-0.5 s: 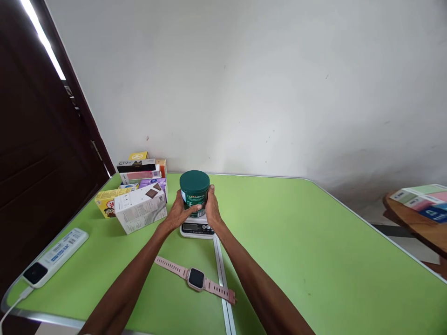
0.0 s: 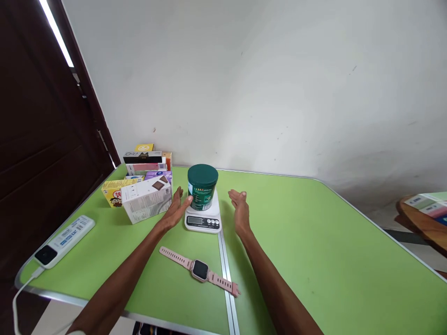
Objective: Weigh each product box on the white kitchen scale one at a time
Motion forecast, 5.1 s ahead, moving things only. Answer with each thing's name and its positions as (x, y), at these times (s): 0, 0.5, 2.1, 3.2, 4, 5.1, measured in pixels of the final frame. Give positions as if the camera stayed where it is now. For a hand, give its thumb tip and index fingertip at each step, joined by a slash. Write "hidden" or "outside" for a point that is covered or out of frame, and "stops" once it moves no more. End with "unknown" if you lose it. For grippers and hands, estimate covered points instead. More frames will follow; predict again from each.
dark green round tub: (203, 186) (203, 186) (182, 161) stops
large white box with brown squares: (147, 198) (147, 198) (147, 198) (147, 198) (162, 188) (202, 186)
left hand: (191, 197)/(182, 187) (183, 203)/(182, 197) (191, 202)/(182, 193) (181, 204)/(182, 199) (156, 203)/(140, 192) (165, 192)/(173, 190)
right hand: (243, 192)/(227, 190) (253, 204)/(235, 203) (172, 161)/(188, 153) (182, 180)/(184, 177) (177, 195)/(182, 184) (234, 199)/(228, 202)

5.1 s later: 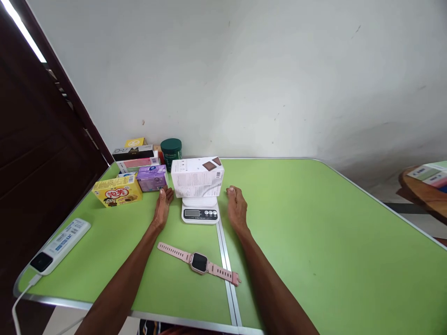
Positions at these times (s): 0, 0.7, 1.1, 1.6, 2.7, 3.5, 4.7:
large white box with brown squares: (198, 178) (198, 178) (196, 176) (269, 168) (270, 153) stops
purple soft pack: (152, 178) (152, 178) (152, 178) (152, 178) (152, 178) (155, 179) (202, 184)
left hand: (159, 187)/(168, 184) (166, 190)/(165, 181) (183, 187)/(179, 173) (268, 182)/(246, 163) (273, 166)/(242, 148) (133, 192)/(121, 180) (175, 186)/(174, 185)
right hand: (231, 188)/(226, 191) (233, 188)/(228, 185) (216, 186)/(217, 176) (281, 175)/(286, 170) (259, 170)/(274, 172) (152, 185)/(161, 168) (206, 190)/(215, 170)

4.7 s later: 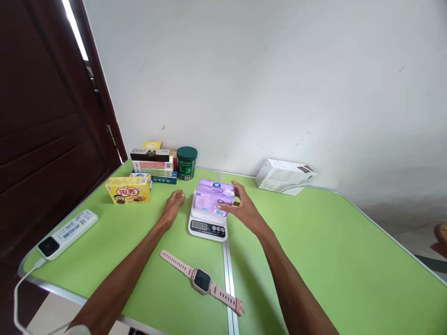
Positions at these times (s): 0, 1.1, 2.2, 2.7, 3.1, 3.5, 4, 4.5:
purple soft pack: (214, 196) (213, 196) (328, 226) (336, 193) (327, 188) stops
yellow snack box with red lettering: (129, 190) (129, 190) (129, 190) (129, 190) (129, 190) (129, 190) (132, 191) (142, 192)
left hand: (185, 194)/(183, 192) (179, 191)/(178, 188) (337, 245)/(305, 212) (294, 265)/(285, 240) (257, 233)/(252, 215) (176, 191)/(168, 178) (106, 184)/(115, 183) (118, 188)/(126, 185)
right hand: (218, 204)/(228, 184) (251, 209)/(245, 207) (301, 223)/(360, 231) (312, 190)/(361, 198) unknown

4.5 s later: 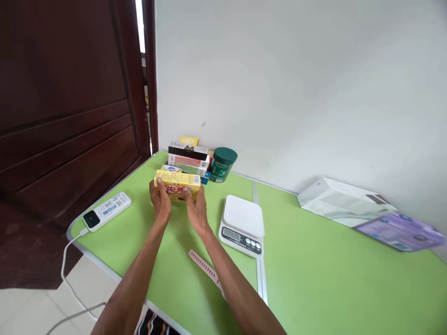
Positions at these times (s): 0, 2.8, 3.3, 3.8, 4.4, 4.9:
yellow snack box with red lettering: (177, 184) (421, 264) (408, 234) (397, 231) stops
soap bar multipack: (171, 169) (171, 169) (171, 169) (171, 169) (171, 173) (176, 183)
left hand: (158, 177)/(162, 175) (434, 273)/(370, 227) (424, 259)/(364, 216) (420, 251)/(362, 206) (162, 163)/(158, 161) (169, 177)/(169, 175)

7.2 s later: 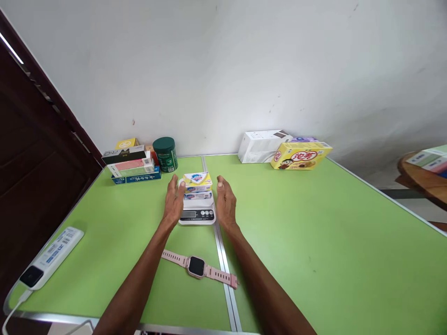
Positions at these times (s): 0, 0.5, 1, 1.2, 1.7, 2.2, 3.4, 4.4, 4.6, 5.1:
soap bar multipack: (198, 187) (202, 183) (290, 187) (308, 177) (309, 168) stops
long black and white box: (124, 154) (124, 154) (124, 154) (124, 154) (124, 154) (124, 154) (129, 159) (197, 190) stops
left hand: (183, 181)/(176, 175) (202, 179)/(198, 173) (289, 184)/(279, 176) (306, 176)/(295, 167) (311, 173)/(289, 161) (199, 162)/(187, 152) (109, 156)/(113, 159) (177, 194)/(175, 187) (165, 191)/(170, 187) (160, 189)/(168, 187)
right hand: (221, 183)/(216, 177) (212, 181)/(209, 176) (309, 186)/(298, 184) (331, 176)/(314, 179) (331, 168)/(324, 177) (245, 177)/(256, 169) unknown

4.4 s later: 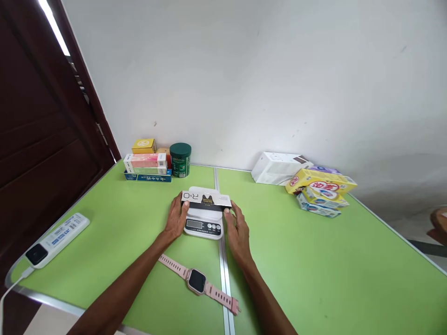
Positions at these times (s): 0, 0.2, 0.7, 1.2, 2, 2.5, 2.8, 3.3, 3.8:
long black and white box: (206, 200) (205, 200) (205, 200) (206, 199) (276, 198) (283, 194) stops
left hand: (186, 200)/(184, 192) (175, 194)/(179, 192) (169, 191)/(177, 191) (184, 201)/(184, 192) (278, 209)/(256, 190) (281, 213)/(267, 189) (289, 217)/(268, 191) (174, 162)/(159, 152) (134, 159)/(129, 158)
right hand: (227, 210)/(228, 201) (235, 210)/(231, 204) (238, 211)/(234, 204) (228, 212)/(228, 199) (290, 200)/(300, 196) (286, 205)/(289, 197) (283, 203)/(289, 198) (227, 185)/(232, 178) (156, 159)/(163, 155)

